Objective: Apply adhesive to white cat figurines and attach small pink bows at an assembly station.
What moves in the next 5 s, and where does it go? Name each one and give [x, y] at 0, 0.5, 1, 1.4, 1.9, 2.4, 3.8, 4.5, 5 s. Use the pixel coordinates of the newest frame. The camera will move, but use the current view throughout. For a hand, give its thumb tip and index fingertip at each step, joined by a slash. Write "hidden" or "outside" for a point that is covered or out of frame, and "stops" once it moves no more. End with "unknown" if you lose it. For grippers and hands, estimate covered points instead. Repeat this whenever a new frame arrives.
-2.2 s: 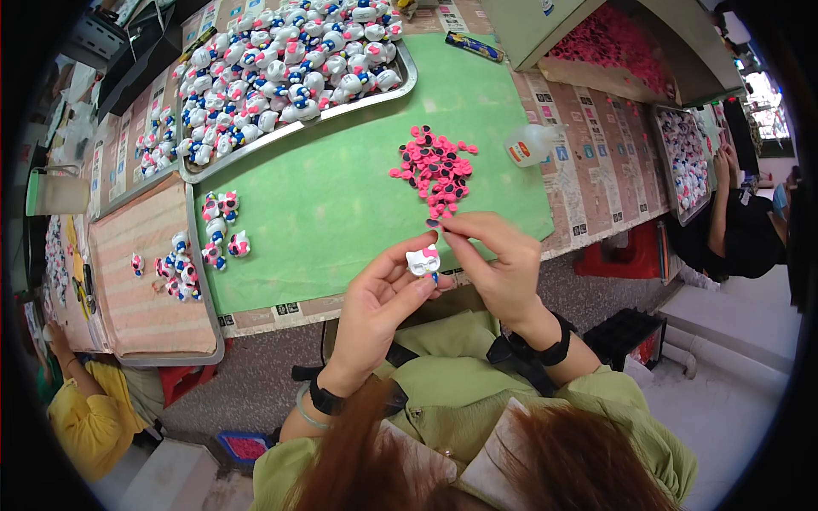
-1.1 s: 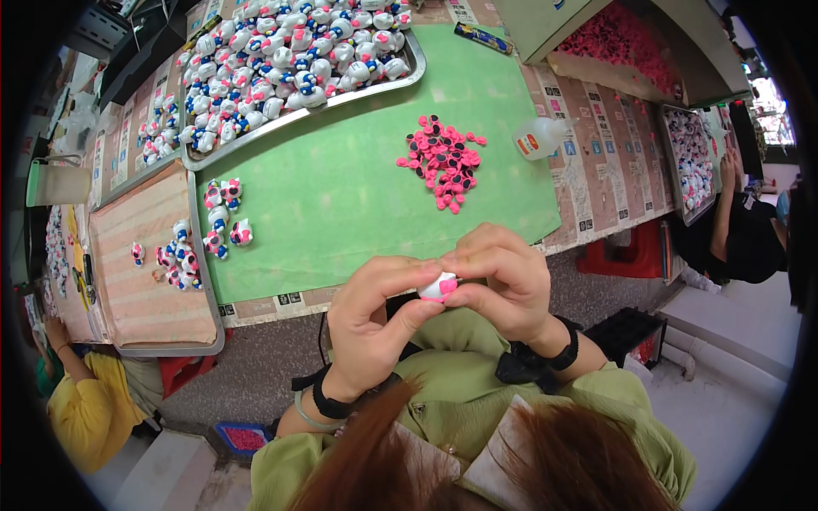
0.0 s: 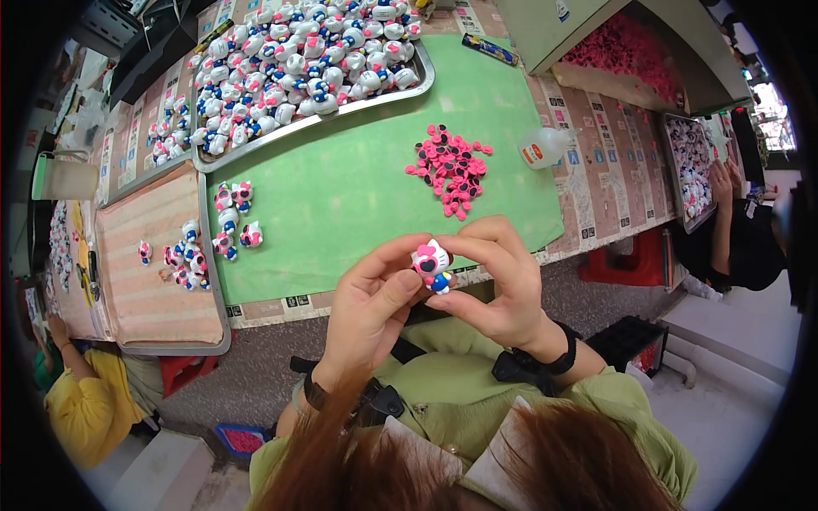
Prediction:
white cat figurine: [432, 266] [284, 221] [273, 228] [265, 234] stops
white cat figurine: hidden hidden [315, 107] [395, 234] [401, 242] [406, 244] [402, 246] [382, 240] [398, 243]
translucent glue bottle: [544, 148] [544, 148] [562, 149] [516, 254] [516, 279] [511, 279] [524, 276] [549, 147] [533, 135]
left hand: [414, 277]/[422, 236] [293, 201]/[280, 177] [321, 107]/[306, 88] [401, 249]/[391, 206] [413, 265]/[397, 222] [419, 266]/[403, 222] [410, 265]/[398, 224] [391, 259]/[378, 221] [405, 258]/[395, 224]
right hand: [435, 296]/[442, 242] [538, 207]/[578, 173] [547, 154]/[553, 132] [501, 278]/[513, 222] [484, 310]/[531, 252] [481, 310]/[526, 251] [491, 304]/[537, 248] [543, 153]/[568, 138] [465, 215]/[463, 202]

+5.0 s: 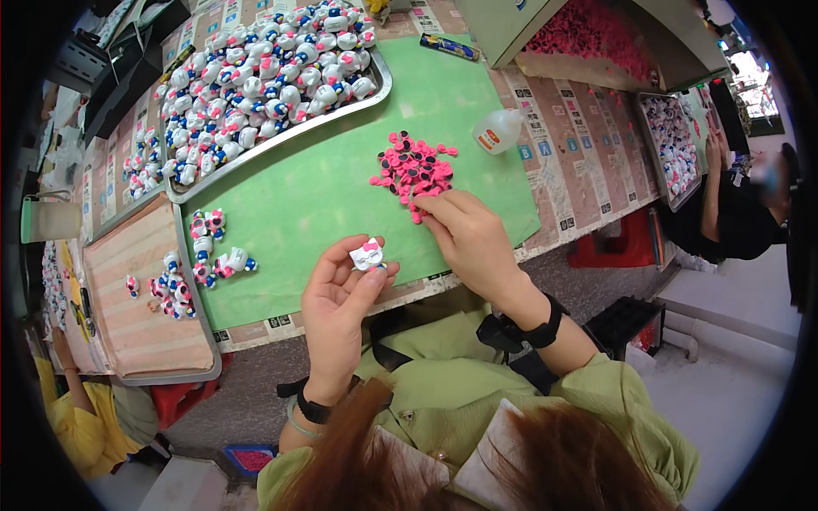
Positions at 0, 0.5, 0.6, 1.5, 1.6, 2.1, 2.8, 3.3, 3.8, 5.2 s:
white cat figurine: [368, 257] [383, 260] [392, 265] [404, 271] [403, 270] [392, 269] [414, 293] [418, 286] [402, 278] [264, 244]
tiny pink sunglasses: [417, 215] [431, 229] [428, 235] [402, 238] [404, 238] [389, 276] [407, 305] [400, 288] [395, 272] hidden
left hand: [376, 272]/[364, 238] [394, 279]/[386, 246] [399, 282]/[394, 248] [406, 289]/[403, 251] [405, 289]/[400, 249] [402, 286]/[395, 245] [408, 312]/[398, 282] [411, 309]/[397, 271] [394, 291]/[392, 260] [231, 164]/[225, 144]
right hand: [435, 221]/[432, 208] [441, 234]/[443, 226] [439, 241]/[441, 231] [421, 254]/[416, 242] [425, 253]/[419, 239] [424, 286]/[407, 269] [421, 304]/[412, 274] [422, 300]/[414, 270] [408, 306]/[405, 256] [498, 140]/[499, 118]

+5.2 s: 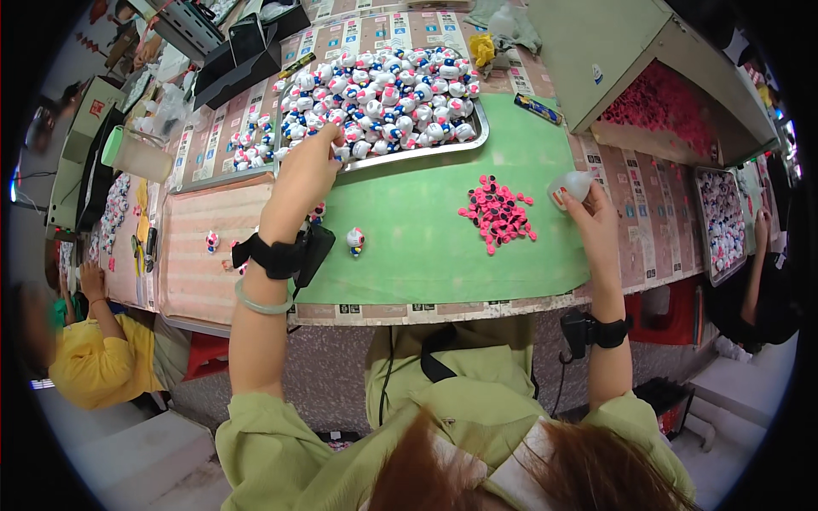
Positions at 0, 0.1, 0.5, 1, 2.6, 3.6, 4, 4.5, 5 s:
white cat figurine: [341, 151] [346, 155] [335, 146] [438, 251] [446, 268] [420, 262] [462, 279] [483, 290] [466, 278]
translucent glue bottle: [570, 189] [578, 190] [583, 223] [518, 267] [539, 293] [586, 199] [578, 200] stops
tiny pink sunglasses: hidden hidden hidden hidden hidden [531, 235] [523, 237] [478, 262] [466, 283]
left hand: [340, 167]/[338, 149] [345, 168]/[343, 154] [334, 155]/[329, 132] [423, 265]/[423, 228] [449, 286]/[443, 252] [425, 277]/[417, 247] [464, 293]/[465, 263] [479, 307]/[484, 274] [467, 295]/[469, 263]
right hand: [567, 197]/[570, 179] [573, 197]/[575, 182] [577, 234]/[581, 209] [517, 283]/[514, 246] [518, 325]/[560, 277] [582, 214]/[604, 203] [534, 247]/[532, 237] [496, 274]/[492, 259] [489, 300]/[479, 277]

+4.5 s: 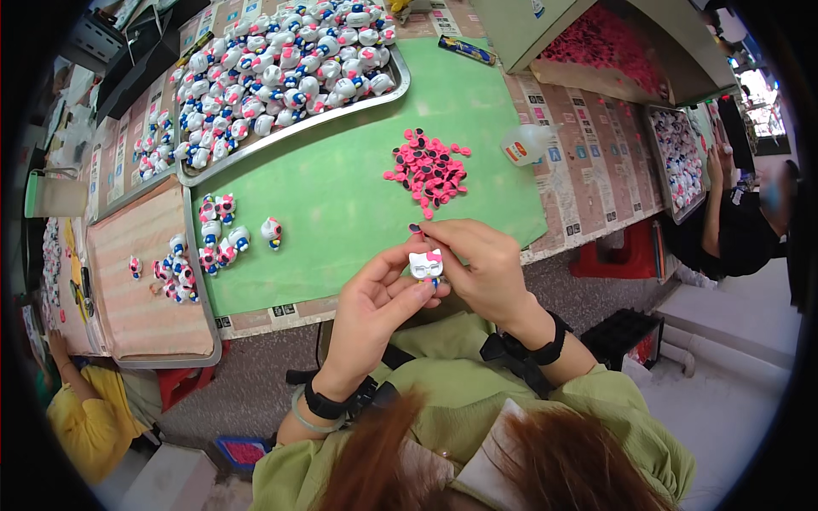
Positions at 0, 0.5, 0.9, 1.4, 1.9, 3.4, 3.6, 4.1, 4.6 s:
white cat figurine: [427, 266] [405, 255] [411, 263] [420, 282] [413, 273] [407, 279] [398, 262] [401, 266] [161, 271]
tiny pink sunglasses: [417, 231] [405, 260] [420, 272] hidden hidden hidden [407, 270] [401, 253] hidden
left hand: [426, 287]/[425, 245] [409, 275]/[405, 235] [407, 281]/[401, 243] [418, 302]/[411, 273] [411, 294]/[403, 255] [404, 296]/[396, 267] [394, 279]/[383, 240] [376, 267]/[387, 245] [164, 272]/[152, 258]
right hand: [439, 243]/[432, 226] [437, 275]/[419, 253] [425, 278]/[418, 250] [431, 293]/[426, 268] [431, 286]/[421, 256] [426, 288]/[411, 254] [415, 283]/[404, 243] [411, 290]/[401, 243] [576, 183]/[601, 155]

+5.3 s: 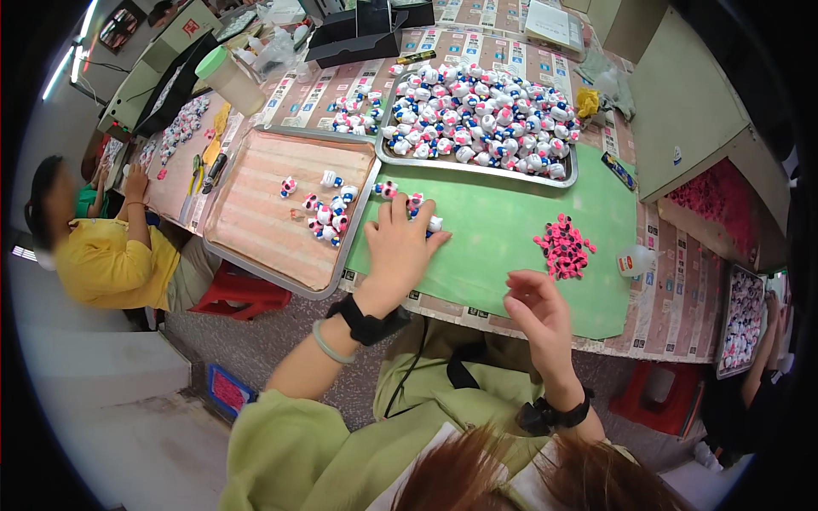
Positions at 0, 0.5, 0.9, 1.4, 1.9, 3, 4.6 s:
white cat figurine: [433, 225] [426, 210] [314, 175] hidden hidden hidden hidden
bunch of cat figurines with sunglasses: [404, 206] [393, 203] [301, 185] [293, 191] hidden hidden hidden
white cat figurine with sunglasses: [385, 189] [385, 189] [385, 189] [372, 179] [321, 168] hidden hidden
left hand: [445, 235]/[430, 204] [431, 217]/[416, 197] [325, 173]/[309, 156] [368, 193]/[374, 174] [334, 200]/[343, 164] [370, 142]/[382, 109] [363, 91]/[361, 71]
right hand: [508, 303]/[513, 276] [476, 280]/[467, 266] [455, 260]/[447, 243] [403, 257]/[399, 244] [356, 278]/[350, 243] [369, 121]/[372, 98] [430, 81]/[421, 62]

